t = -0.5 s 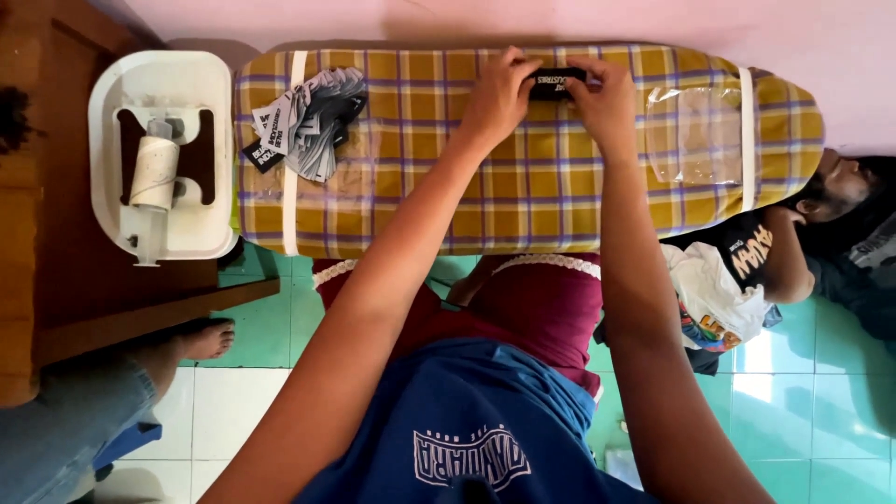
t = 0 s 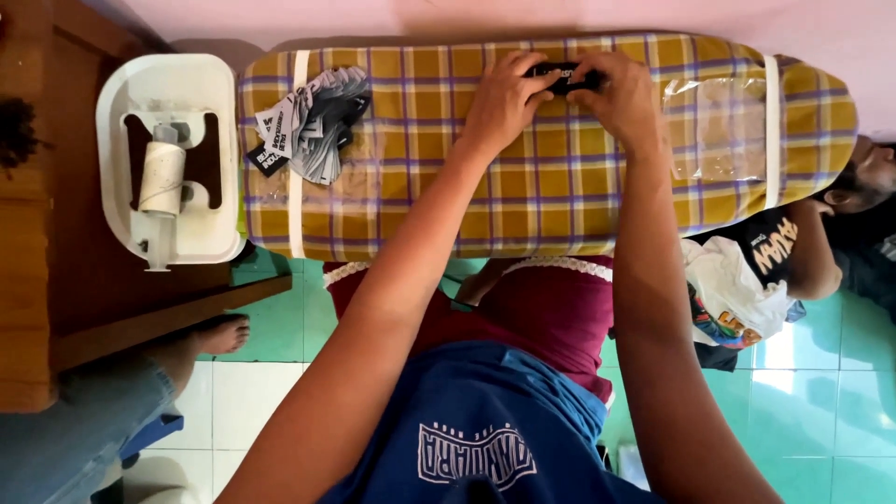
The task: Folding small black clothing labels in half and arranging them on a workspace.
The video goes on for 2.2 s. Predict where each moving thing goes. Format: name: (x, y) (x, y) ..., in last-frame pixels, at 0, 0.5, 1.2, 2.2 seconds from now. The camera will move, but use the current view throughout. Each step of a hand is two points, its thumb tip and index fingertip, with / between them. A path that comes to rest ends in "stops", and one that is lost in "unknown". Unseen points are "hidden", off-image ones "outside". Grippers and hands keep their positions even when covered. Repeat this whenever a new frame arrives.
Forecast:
left hand: (547, 92)/(558, 71) (546, 90)/(556, 68) (349, 149)/(342, 132) (298, 123)/(294, 116)
right hand: (571, 94)/(577, 75) (581, 86)/(579, 71) (597, 71)/(603, 54) (596, 74)/(596, 54)

